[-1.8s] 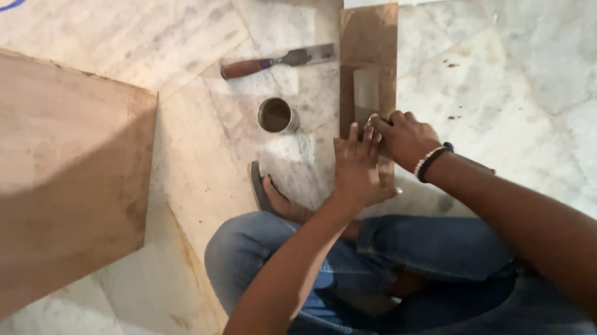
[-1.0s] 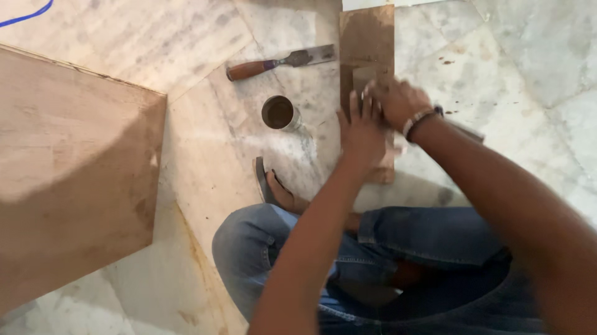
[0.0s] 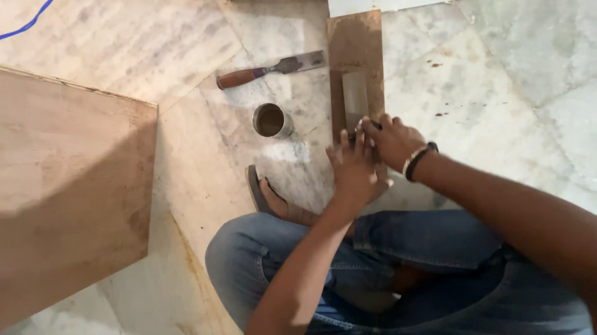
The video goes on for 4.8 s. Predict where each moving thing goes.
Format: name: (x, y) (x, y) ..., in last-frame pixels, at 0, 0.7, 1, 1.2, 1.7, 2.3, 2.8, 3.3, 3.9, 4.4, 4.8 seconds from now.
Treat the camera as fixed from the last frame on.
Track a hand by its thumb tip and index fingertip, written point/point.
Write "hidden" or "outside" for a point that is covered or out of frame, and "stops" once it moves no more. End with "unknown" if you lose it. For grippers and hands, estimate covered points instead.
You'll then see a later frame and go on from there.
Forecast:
wide chisel with dark handle: hidden (416, 115) (415, 112) (415, 111) (424, 92) (431, 122) (430, 136) (426, 142) (425, 110) (413, 111) (430, 138)
left hand: (385, 172)/(368, 134) (387, 138)/(369, 97) (384, 165)/(367, 121) (387, 143)/(364, 96) (409, 147)/(372, 96) (408, 171)/(374, 121) (406, 179)/(375, 131) (398, 176)/(367, 125) (396, 145)/(371, 93) (384, 142)/(360, 97) (394, 163)/(371, 116)
right hand: (375, 139)/(363, 113) (370, 110)/(364, 83) (370, 133)/(362, 107) (367, 111)/(360, 87) (379, 108)/(364, 90) (382, 127)/(366, 110) (381, 134)/(367, 116) (377, 135)/(364, 114) (378, 105)/(369, 88) (367, 109)/(357, 90) (376, 128)/(368, 108)

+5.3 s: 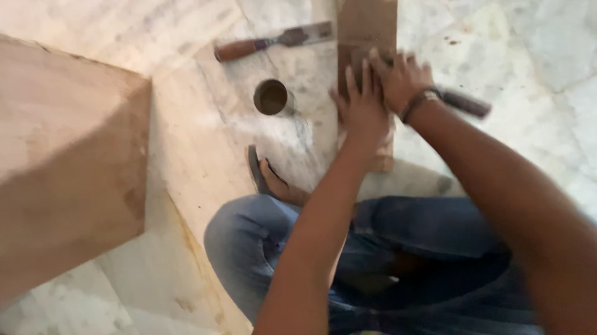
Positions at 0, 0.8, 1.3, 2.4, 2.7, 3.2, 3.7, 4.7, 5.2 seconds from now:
wide chisel with dark handle: (434, 92) hidden hidden (431, 82) (442, 109) (442, 94) (440, 81) (432, 71) (430, 73)
left hand: (396, 123)/(377, 70) (399, 154)/(378, 101) (390, 141)/(371, 95) (390, 102)/(375, 61) (399, 149)/(379, 92) (403, 120)/(379, 74) (403, 111)/(380, 66) (397, 109)/(374, 60) (398, 108)/(372, 60)
right hand: (380, 83)/(374, 60) (384, 109)/(375, 84) (379, 107)/(371, 76) (379, 74)/(374, 47) (386, 98)/(375, 73) (388, 89)/(374, 68) (387, 81)/(377, 57) (379, 70)/(371, 45) (377, 76)/(367, 48)

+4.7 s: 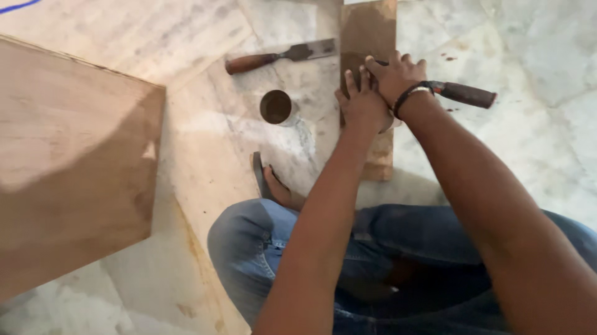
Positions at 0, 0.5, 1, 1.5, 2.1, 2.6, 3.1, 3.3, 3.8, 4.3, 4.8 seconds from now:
wide chisel with dark handle: (431, 86) (429, 88) (436, 86) (439, 103) (449, 125) (444, 128) (416, 152) (404, 143) (380, 122) (341, 143) (394, 137)
left hand: (397, 122)/(375, 76) (398, 121)/(373, 75) (400, 117)/(379, 70) (397, 134)/(377, 85) (399, 155)/(378, 104) (393, 156)/(378, 118) (364, 165)/(334, 135) (382, 176)/(368, 144) (405, 133)/(386, 123) (361, 148)/(347, 159) (404, 145)/(397, 150)
right hand: (380, 85)/(372, 61) (377, 91)/(368, 64) (382, 89)/(373, 57) (386, 100)/(375, 72) (386, 113)/(374, 85) (387, 122)/(375, 98) (404, 154)/(420, 133) (405, 157)/(411, 150) (394, 136)/(405, 111) outside outside/(439, 304)

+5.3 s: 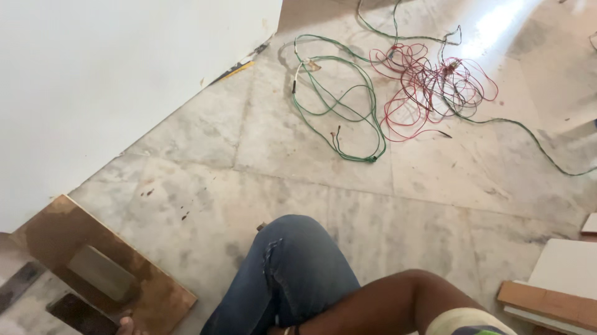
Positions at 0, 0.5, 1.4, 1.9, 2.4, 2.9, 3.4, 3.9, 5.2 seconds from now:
wide chisel with dark handle: hidden hidden (116, 318) (118, 323) outside outside (50, 305) outside (139, 280)
right hand: outside outside/(201, 330) (222, 234)/(212, 225) (199, 223)/(194, 218) (185, 221)/(182, 212) outside outside outside (110, 277)/(117, 282)

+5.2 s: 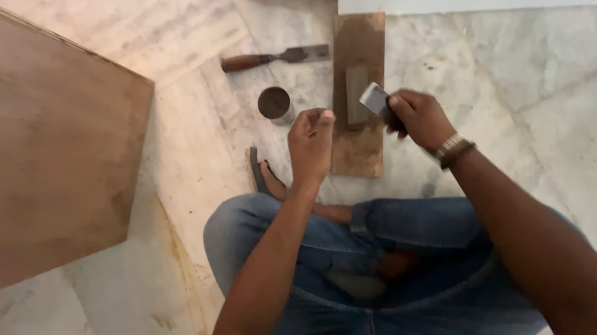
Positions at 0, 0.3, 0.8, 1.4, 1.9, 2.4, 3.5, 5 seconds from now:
wide chisel with dark handle: (399, 123) (397, 124) (426, 120) (427, 117) (436, 139) (432, 137) (421, 108) (431, 128)
left hand: (334, 118)/(330, 116) (385, 169)/(369, 124) (383, 164)/(371, 114) (386, 155)/(369, 104) (377, 164)/(370, 112) (383, 168)/(370, 117) (390, 139)/(371, 95) (378, 147)/(375, 114)
right hand: (392, 101)/(384, 108) (389, 112)/(383, 103) (379, 122)/(371, 103) (381, 113)/(368, 98) (380, 127)/(373, 116) (388, 128)/(368, 111) (376, 100)/(369, 77) (384, 120)/(372, 104)

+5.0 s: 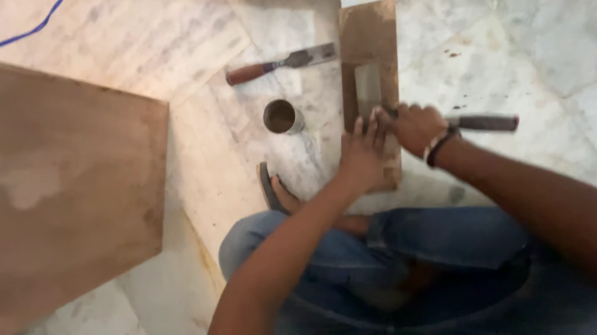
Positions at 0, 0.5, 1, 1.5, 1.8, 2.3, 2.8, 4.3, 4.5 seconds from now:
wide chisel with dark handle: (448, 122) (451, 126) (439, 125) (436, 108) (438, 123) (442, 130) (438, 108) (389, 166) (377, 166)
left hand: (388, 147)/(382, 111) (399, 164)/(379, 120) (402, 154)/(375, 106) (397, 132)/(374, 86) (403, 169)/(373, 112) (399, 165)/(376, 115) (394, 138)/(376, 102) (355, 160)/(347, 121) (354, 153)/(347, 118)
right hand: (393, 118)/(379, 101) (393, 122)/(378, 106) (386, 116)/(373, 97) (380, 109)/(373, 84) (383, 119)/(372, 97) (390, 125)/(375, 104) (384, 111)/(371, 94) (384, 133)/(366, 133) (376, 135)/(361, 134)

